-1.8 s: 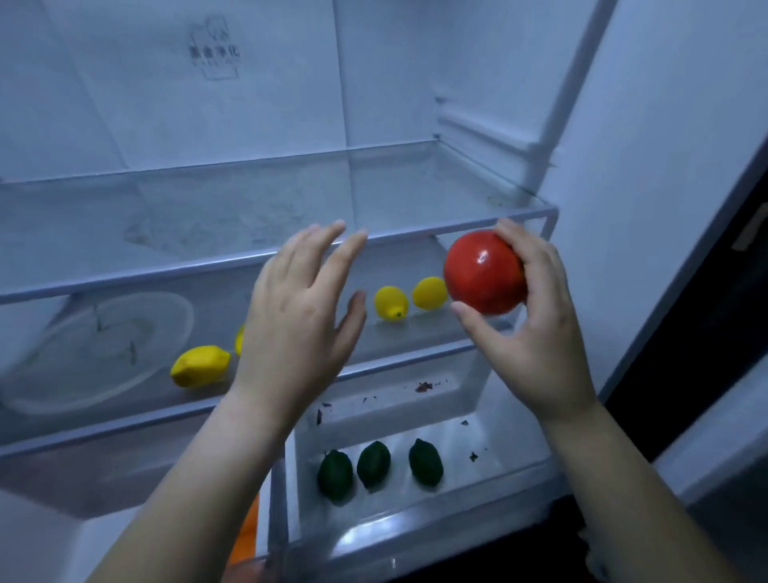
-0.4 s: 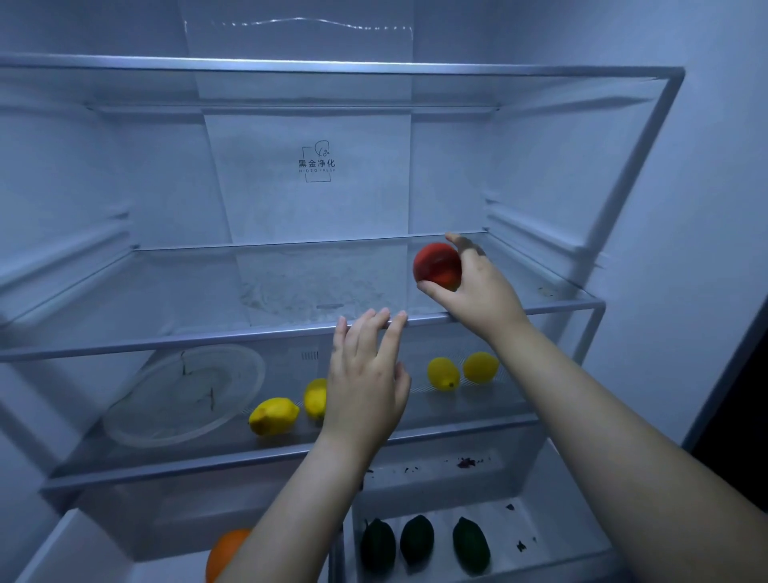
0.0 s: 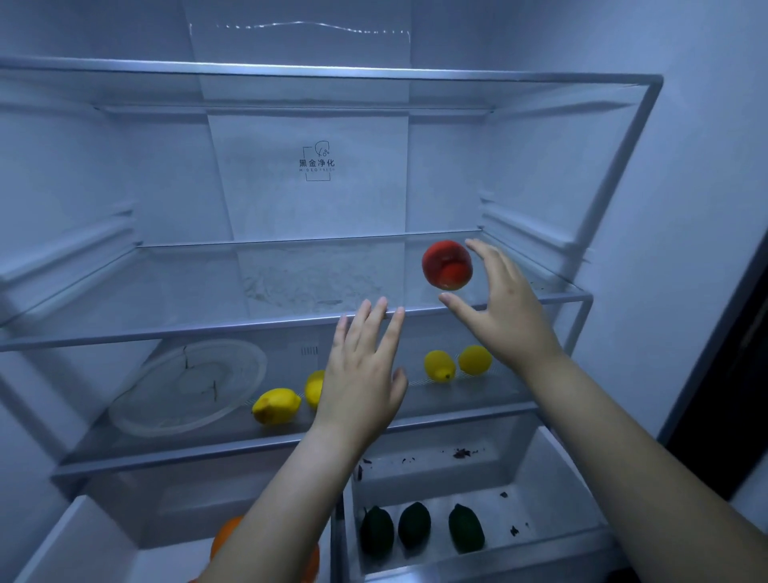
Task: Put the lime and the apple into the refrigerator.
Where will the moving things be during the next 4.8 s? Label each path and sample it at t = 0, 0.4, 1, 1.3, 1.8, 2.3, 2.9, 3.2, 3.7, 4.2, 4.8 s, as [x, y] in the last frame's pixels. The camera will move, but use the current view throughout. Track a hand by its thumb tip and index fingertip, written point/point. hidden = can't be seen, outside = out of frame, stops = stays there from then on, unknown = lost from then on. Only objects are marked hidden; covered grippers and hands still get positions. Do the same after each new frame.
clear crisper drawer with oranges: [180, 547] [180, 547] [180, 547] [180, 547] outside outside [190, 533] [200, 516] [203, 500] [206, 501] [208, 490]
clear crisper drawer with limes: [468, 517] [468, 517] [468, 517] [468, 517] [483, 560] [476, 549] [461, 503] [452, 479] [446, 464] stops
left hand: [394, 371]/[394, 313] [392, 423]/[383, 363] [318, 575]/[316, 511] outside/[317, 565] outside/[311, 582] outside/[319, 565] [307, 526]/[318, 490] [311, 500]/[319, 467] [312, 475]/[320, 443] [302, 519]/[301, 472] [304, 520]/[307, 466]
right hand: [442, 290]/[467, 239] [425, 367]/[446, 307] [365, 555]/[377, 488] outside/[372, 546] outside/[379, 569] outside/[376, 554] [366, 515]/[366, 489] [363, 480]/[363, 456] [363, 460]/[362, 438] [372, 508]/[369, 463] [376, 509]/[367, 455]

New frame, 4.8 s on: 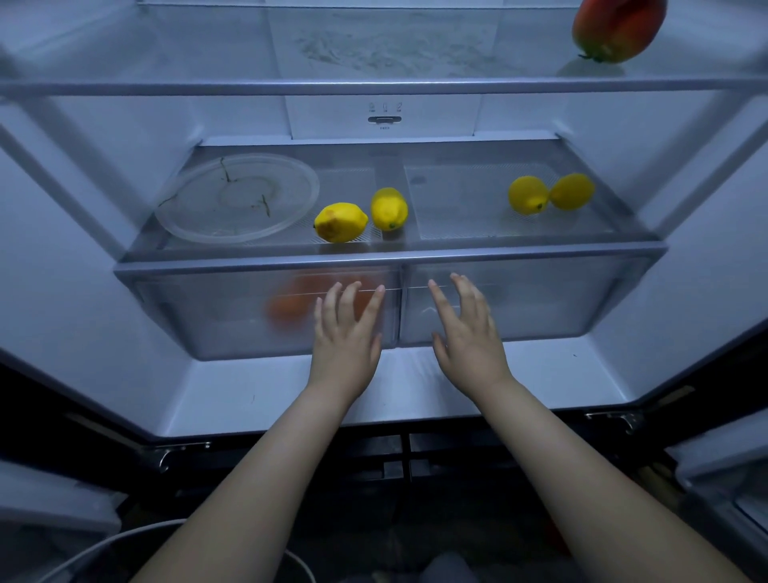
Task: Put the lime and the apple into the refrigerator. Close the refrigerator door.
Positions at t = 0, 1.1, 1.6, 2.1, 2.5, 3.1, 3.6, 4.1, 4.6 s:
clear crisper drawer with oranges: [266, 310] [321, 281] stops
clear crisper drawer with limes: [522, 298] [533, 329] stops
black refrigerator door with cola bottle: [48, 523] [48, 523] [48, 523] [48, 523] outside outside outside outside [100, 485]
left hand: [370, 339]/[373, 291] outside outside outside outside outside outside outside outside
right hand: [443, 336]/[437, 285] [249, 568]/[229, 478] outside outside outside outside outside outside outside

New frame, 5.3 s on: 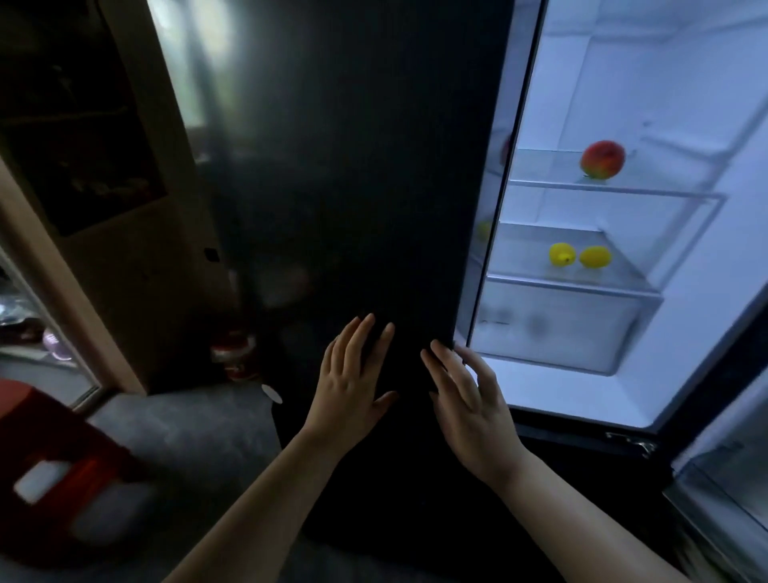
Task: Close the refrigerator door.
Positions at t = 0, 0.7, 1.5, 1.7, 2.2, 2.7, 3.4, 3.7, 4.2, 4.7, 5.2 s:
black refrigerator door with cola bottle: [342, 192] [349, 175] [532, 366] stops
black refrigerator door with empty bins: [732, 481] [732, 481] [732, 481] [732, 481] [732, 481] outside outside outside outside outside outside
left hand: [398, 398]/[382, 321] [414, 352]/[419, 293] [490, 369]/[493, 308] [578, 413]/[583, 356] outside outside outside outside outside outside outside
right hand: [438, 383]/[431, 348] [465, 336]/[465, 304] [526, 374]/[536, 323] [621, 436]/[639, 378] outside outside outside outside outside outside outside

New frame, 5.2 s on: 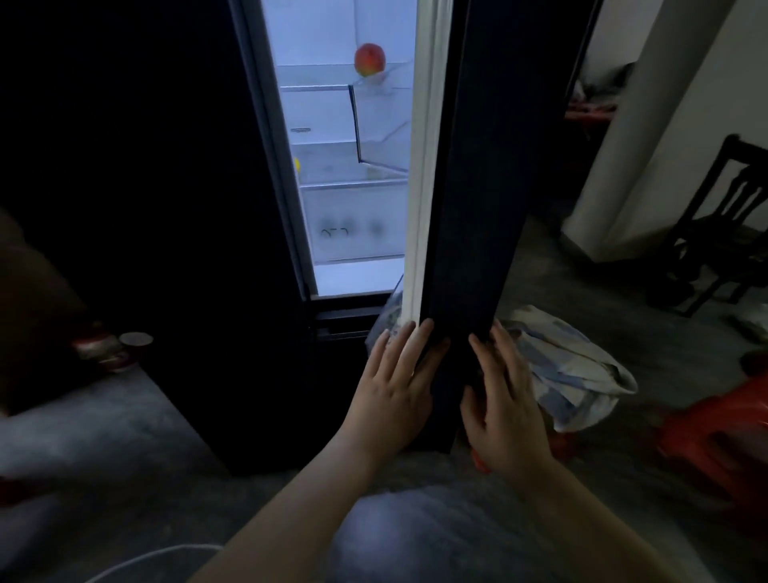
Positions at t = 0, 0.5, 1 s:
black refrigerator door with empty bins: [492, 168] [441, 150] [444, 121]
left hand: [422, 379]/[439, 334] [355, 344]/[351, 293] [313, 288]/[311, 246]
right hand: [468, 384]/[476, 333] [374, 338]/[368, 280] [349, 279]/[346, 231]

